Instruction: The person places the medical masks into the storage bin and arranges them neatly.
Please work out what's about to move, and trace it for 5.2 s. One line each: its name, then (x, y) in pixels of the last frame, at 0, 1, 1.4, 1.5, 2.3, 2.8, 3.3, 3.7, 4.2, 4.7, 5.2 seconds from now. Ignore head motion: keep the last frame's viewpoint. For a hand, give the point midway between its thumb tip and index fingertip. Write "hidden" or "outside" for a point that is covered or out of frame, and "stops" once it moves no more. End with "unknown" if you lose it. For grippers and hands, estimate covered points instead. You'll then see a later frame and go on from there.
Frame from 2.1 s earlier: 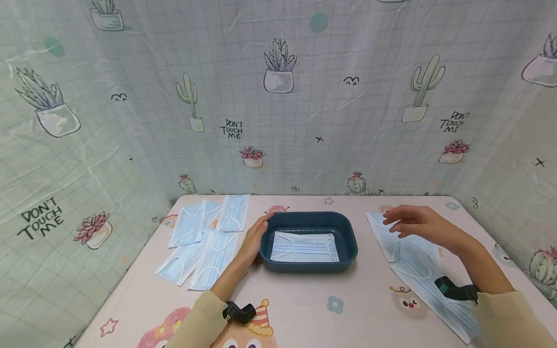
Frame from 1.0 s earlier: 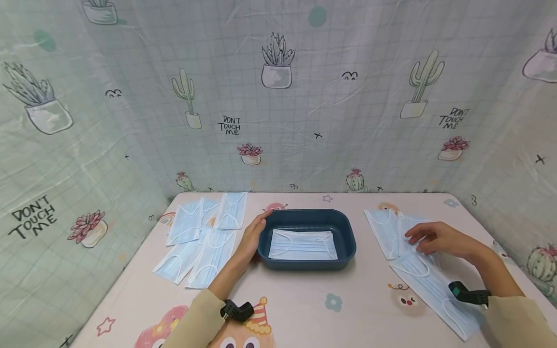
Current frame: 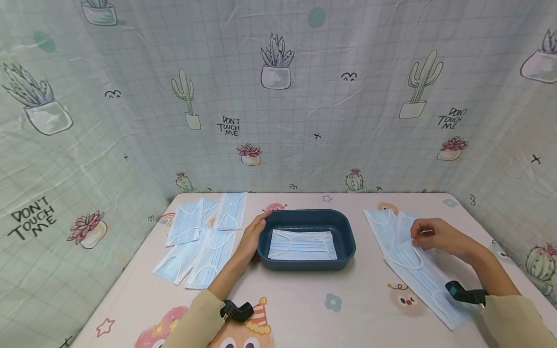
light blue medical mask: (426, 282) (410, 268) (405, 263) (405, 262) (401, 252) (396, 242) (388, 234) (382, 227) (373, 222) (362, 216) (352, 215)
right hand: (412, 242) (403, 237) (401, 236) (400, 235) (394, 226) (385, 218) (377, 212) (372, 207) (363, 200) (351, 196) (340, 196)

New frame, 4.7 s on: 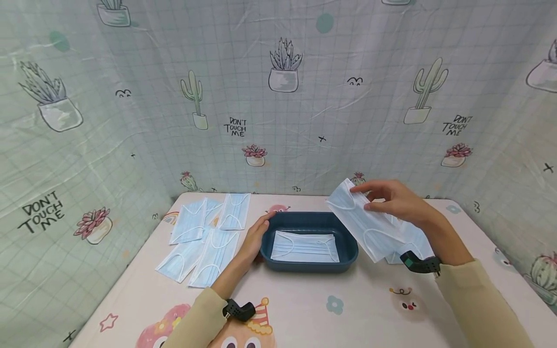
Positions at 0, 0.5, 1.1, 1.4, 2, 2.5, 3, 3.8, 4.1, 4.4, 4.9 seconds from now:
light blue medical mask: (368, 220) (357, 220) (344, 222) (334, 224) (319, 230) (314, 236) (308, 242) (306, 250) stops
right hand: (356, 200) (345, 200) (331, 203) (322, 206) (307, 212) (299, 221) (293, 231) (290, 245) (291, 243) (293, 241) (295, 237)

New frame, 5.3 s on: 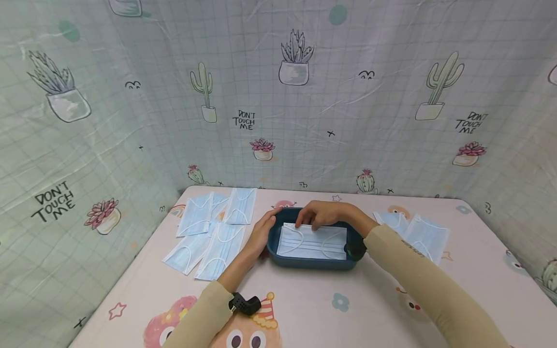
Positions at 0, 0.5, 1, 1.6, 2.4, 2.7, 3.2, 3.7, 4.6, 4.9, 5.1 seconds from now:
right hand: (303, 230) (301, 230) (301, 229) (305, 225) (328, 215) (344, 214) (374, 214) (393, 211) (427, 214) (438, 219) (445, 225)

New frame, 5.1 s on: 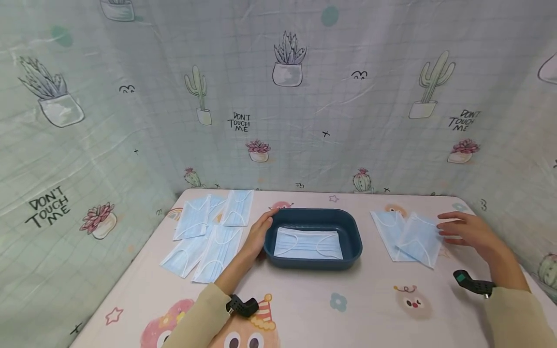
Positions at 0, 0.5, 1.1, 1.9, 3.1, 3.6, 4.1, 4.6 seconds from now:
light blue medical mask: (419, 240) (421, 241) (424, 243) (430, 242) (431, 237) (432, 236) (432, 236) (437, 231)

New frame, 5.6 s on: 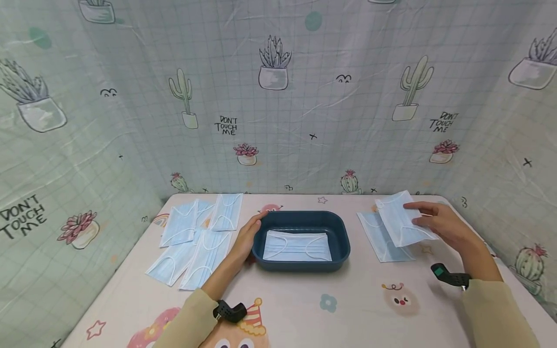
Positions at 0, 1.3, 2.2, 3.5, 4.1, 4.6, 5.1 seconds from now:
light blue medical mask: (405, 219) (398, 214) (395, 212) (390, 213) (390, 212) (387, 213) (381, 214)
right hand: (407, 214) (399, 207) (398, 206) (392, 205) (392, 204) (390, 203) (384, 203)

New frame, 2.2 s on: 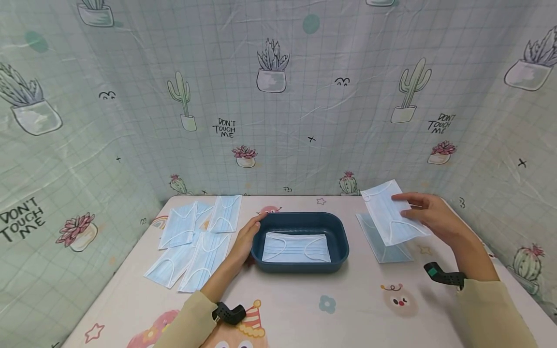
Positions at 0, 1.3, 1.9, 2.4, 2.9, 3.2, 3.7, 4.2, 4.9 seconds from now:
light blue medical mask: (393, 213) (388, 214) (388, 213) (386, 214) (380, 215) (373, 216) (356, 216) (337, 217) (317, 217)
right hand: (396, 207) (390, 206) (390, 205) (388, 204) (382, 204) (376, 205) (358, 205) (336, 205) (315, 205)

